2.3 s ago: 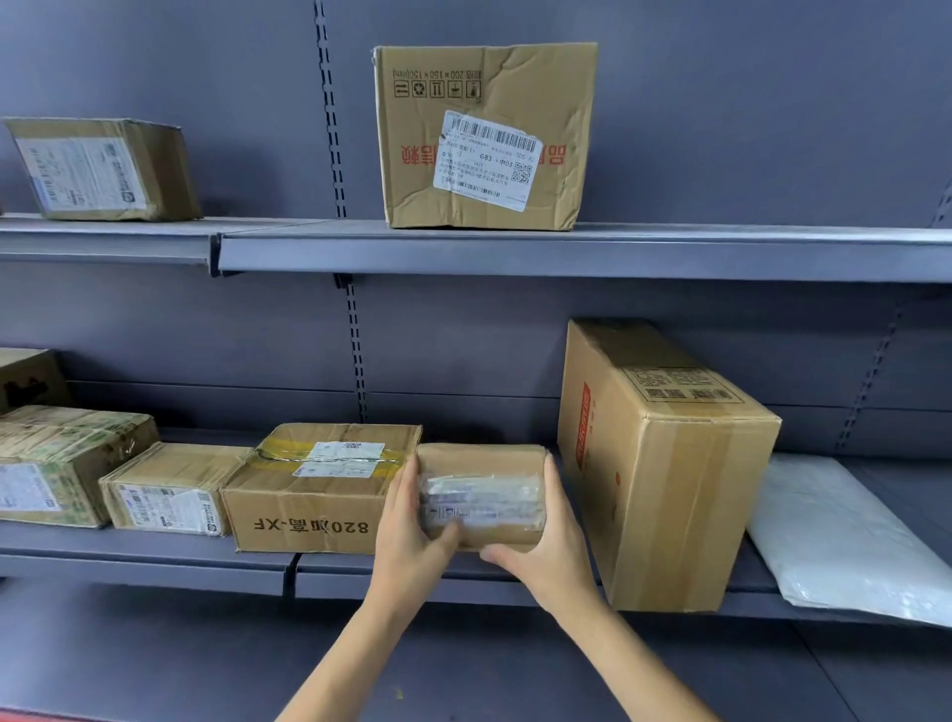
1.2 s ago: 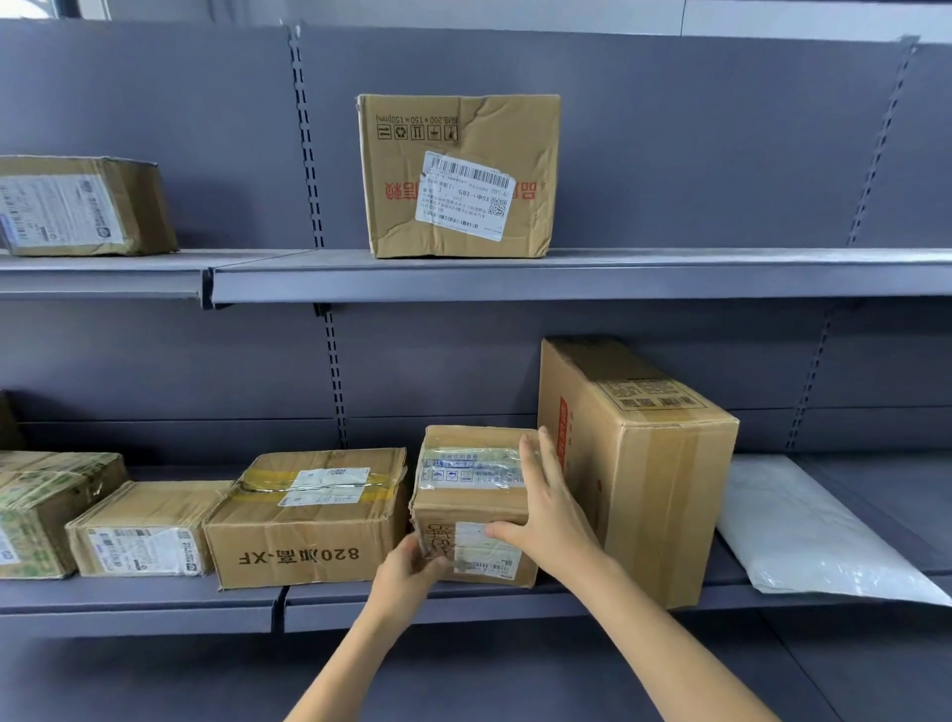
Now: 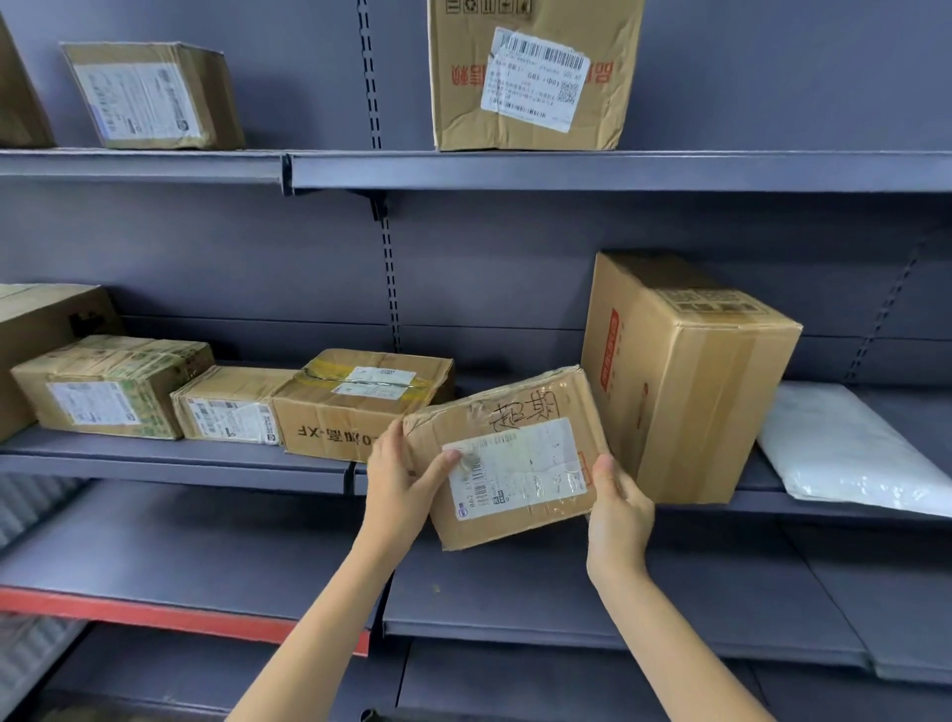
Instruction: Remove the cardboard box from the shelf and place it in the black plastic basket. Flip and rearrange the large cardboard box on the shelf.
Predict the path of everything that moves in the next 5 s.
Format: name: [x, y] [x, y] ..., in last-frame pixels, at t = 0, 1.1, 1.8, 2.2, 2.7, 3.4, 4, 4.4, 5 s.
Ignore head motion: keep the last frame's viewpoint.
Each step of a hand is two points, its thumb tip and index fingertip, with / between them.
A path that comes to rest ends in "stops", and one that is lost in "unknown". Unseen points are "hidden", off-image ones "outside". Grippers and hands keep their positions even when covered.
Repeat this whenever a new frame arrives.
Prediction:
small cardboard box with white label and handwriting: [509, 459] [488, 676] outside outside outside outside outside stops
left hand: [460, 448]/[428, 412] [431, 650]/[413, 611] [345, 708]/[342, 685] outside/[307, 707] outside outside outside outside [394, 622]/[394, 572]
right hand: [601, 453]/[581, 450] [533, 673]/[546, 646] outside/[464, 719] outside outside outside outside outside [449, 626]/[466, 586]

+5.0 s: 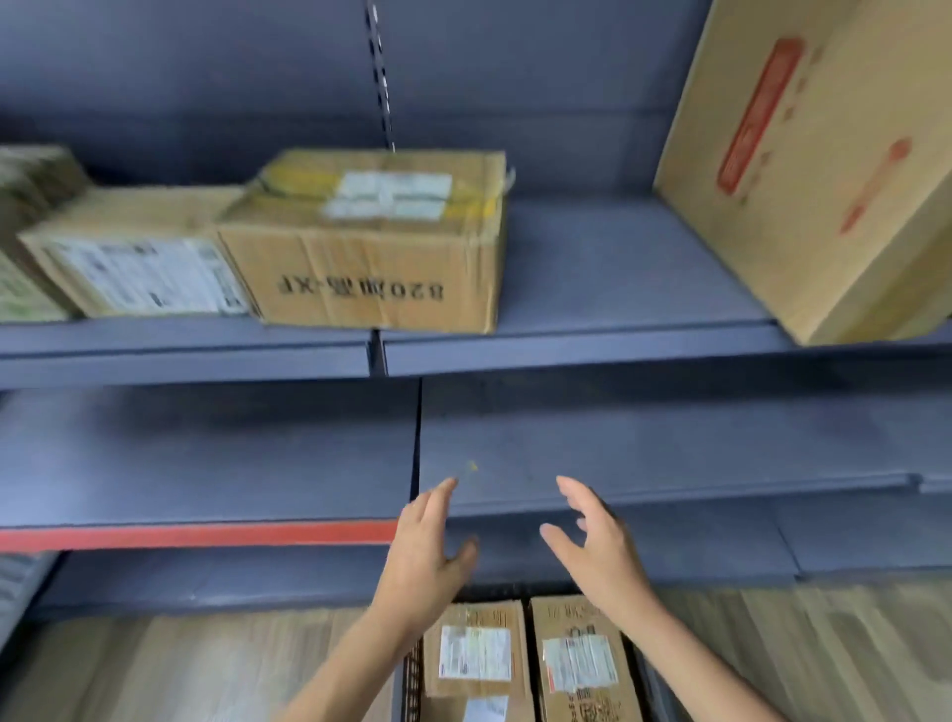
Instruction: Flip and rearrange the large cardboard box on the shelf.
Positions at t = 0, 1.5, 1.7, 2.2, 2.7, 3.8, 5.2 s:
large cardboard box with red logo: [818, 164] [818, 164] [818, 164] [818, 164] [802, 179] [742, 219] [775, 233]
left hand: [472, 529]/[457, 468] [906, 237]/[862, 125] [926, 280]/[889, 177] [910, 208]/[878, 113] outside outside outside
right hand: [544, 525]/[553, 473] outside outside outside outside outside outside

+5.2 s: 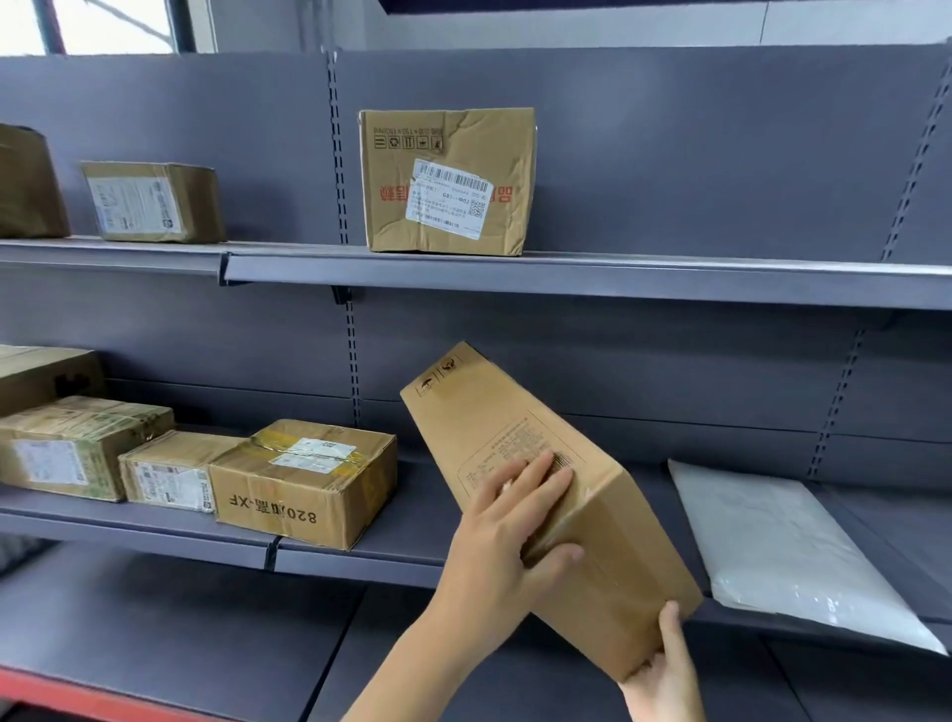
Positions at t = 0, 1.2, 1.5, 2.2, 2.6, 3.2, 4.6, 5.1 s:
large cardboard box with red logo: [547, 506] [543, 534] [544, 535] [530, 454] [568, 466] [542, 481] [548, 529] [528, 522]
left hand: [588, 546]/[576, 460] [435, 634]/[434, 587] [435, 560]/[441, 519] [564, 498]/[514, 453] [530, 573]/[513, 508] [451, 563]/[458, 515] [432, 552]/[450, 565] [509, 571]/[434, 552]
right hand: [678, 610]/[624, 581] [664, 575]/[657, 606] [671, 579]/[645, 601] [607, 552]/[611, 530] [575, 604]/[630, 551] [545, 657]/[563, 559] [627, 615]/[651, 573] [560, 623]/[593, 581]

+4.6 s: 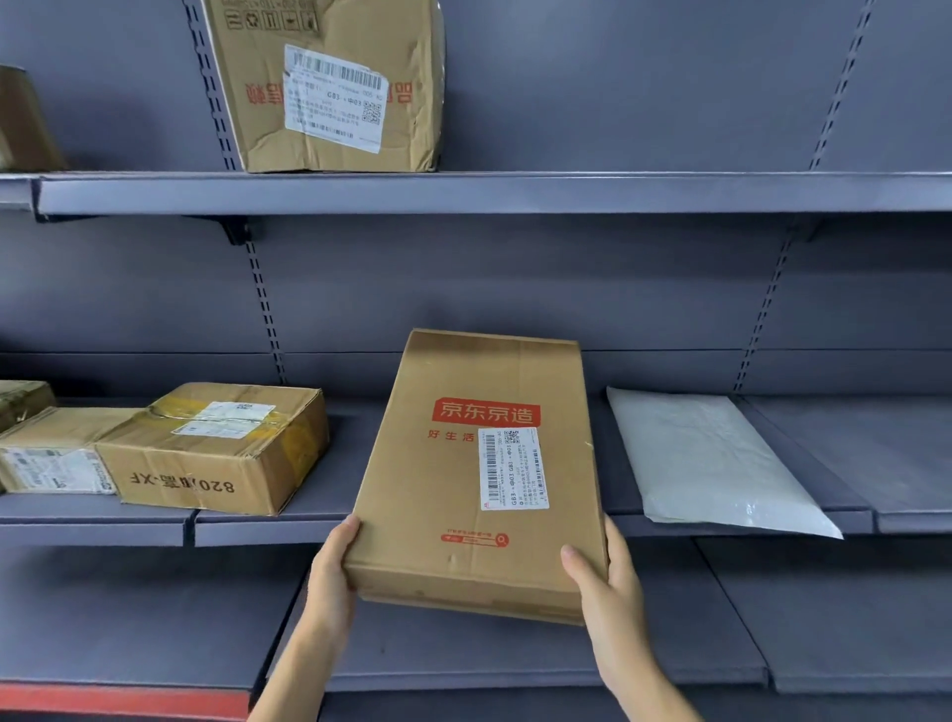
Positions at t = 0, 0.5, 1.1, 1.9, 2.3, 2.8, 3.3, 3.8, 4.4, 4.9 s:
large cardboard box with red logo: [480, 473] [458, 468] [454, 469] [476, 470] [479, 473] [467, 456] [464, 431] stops
left hand: [358, 511]/[380, 520] [439, 521]/[362, 510] [358, 514]/[357, 470] [341, 449]/[348, 416] [389, 457]/[359, 422] [402, 503]/[364, 416] [410, 469]/[372, 395] [411, 464]/[367, 397] [520, 498]/[531, 441] [645, 498]/[656, 474]
right hand: [561, 547]/[585, 503] [495, 564]/[528, 518] [599, 425]/[649, 408] [580, 536]/[614, 469] [577, 517]/[631, 452] [532, 486]/[582, 415] [519, 453]/[571, 393] [525, 458]/[574, 397] [663, 511]/[684, 443] [733, 519]/[735, 452]

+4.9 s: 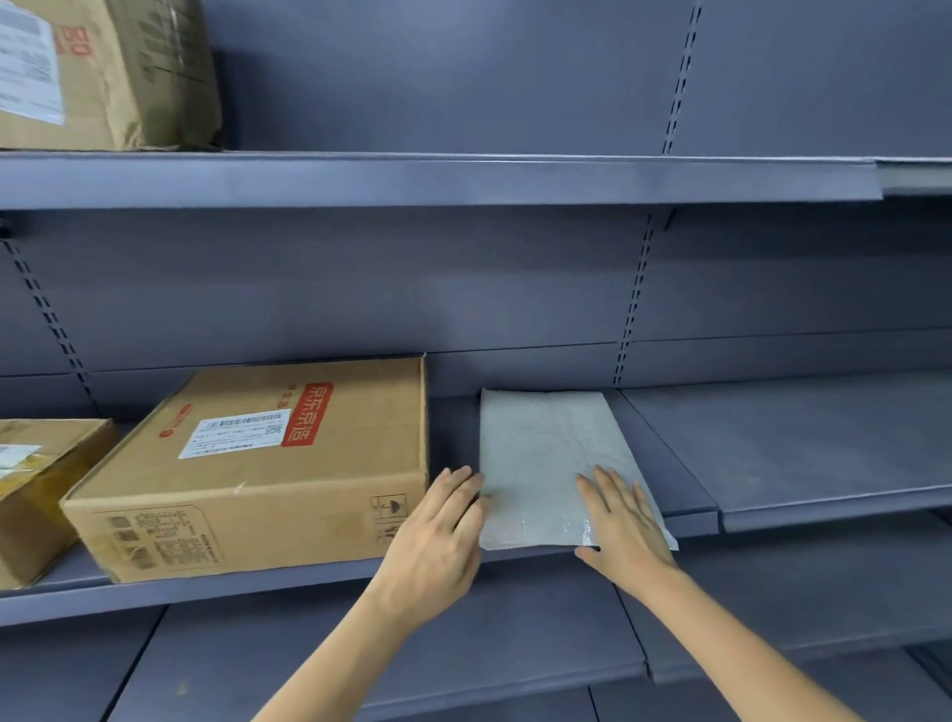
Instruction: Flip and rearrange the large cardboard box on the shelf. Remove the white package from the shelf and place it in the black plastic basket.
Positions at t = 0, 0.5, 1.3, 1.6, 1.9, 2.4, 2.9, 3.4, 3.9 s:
white padded plastic package: [561, 467] [561, 469] [586, 485] [605, 470] [629, 455] [569, 493] [392, 621] outside outside
left hand: [463, 530]/[480, 501] [499, 599]/[526, 521] [553, 500]/[523, 425] [536, 468]/[490, 373] [494, 453]/[456, 372] [433, 487]/[378, 415] [245, 606]/[189, 532] outside outside
right hand: [576, 535]/[581, 462] [625, 604]/[601, 509] [699, 546]/[672, 504] [751, 516]/[729, 483] [862, 517]/[824, 503] [790, 542]/[763, 553] [585, 618]/[568, 634] outside/[413, 714] outside

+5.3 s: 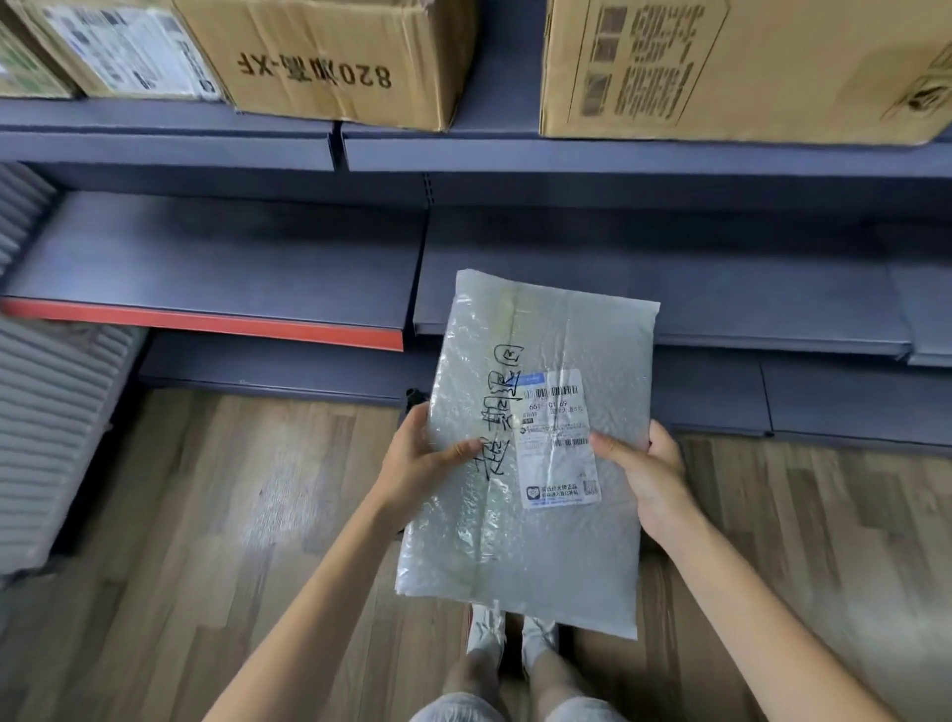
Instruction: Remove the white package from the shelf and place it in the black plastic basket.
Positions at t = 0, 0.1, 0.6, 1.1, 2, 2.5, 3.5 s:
white padded plastic package: [535, 451] [540, 466] [565, 474] [584, 485] [552, 464] stops
left hand: [482, 448]/[458, 411] [492, 469]/[469, 428] [522, 495]/[496, 450] [543, 503]/[519, 459] [526, 483]/[500, 454] [537, 491]/[517, 449] [535, 487]/[519, 446]
right hand: [584, 439]/[603, 417] [590, 450]/[610, 433] [603, 470]/[635, 452] [620, 495]/[635, 481] [578, 473]/[603, 450] [554, 494]/[580, 447] [556, 514]/[580, 465]

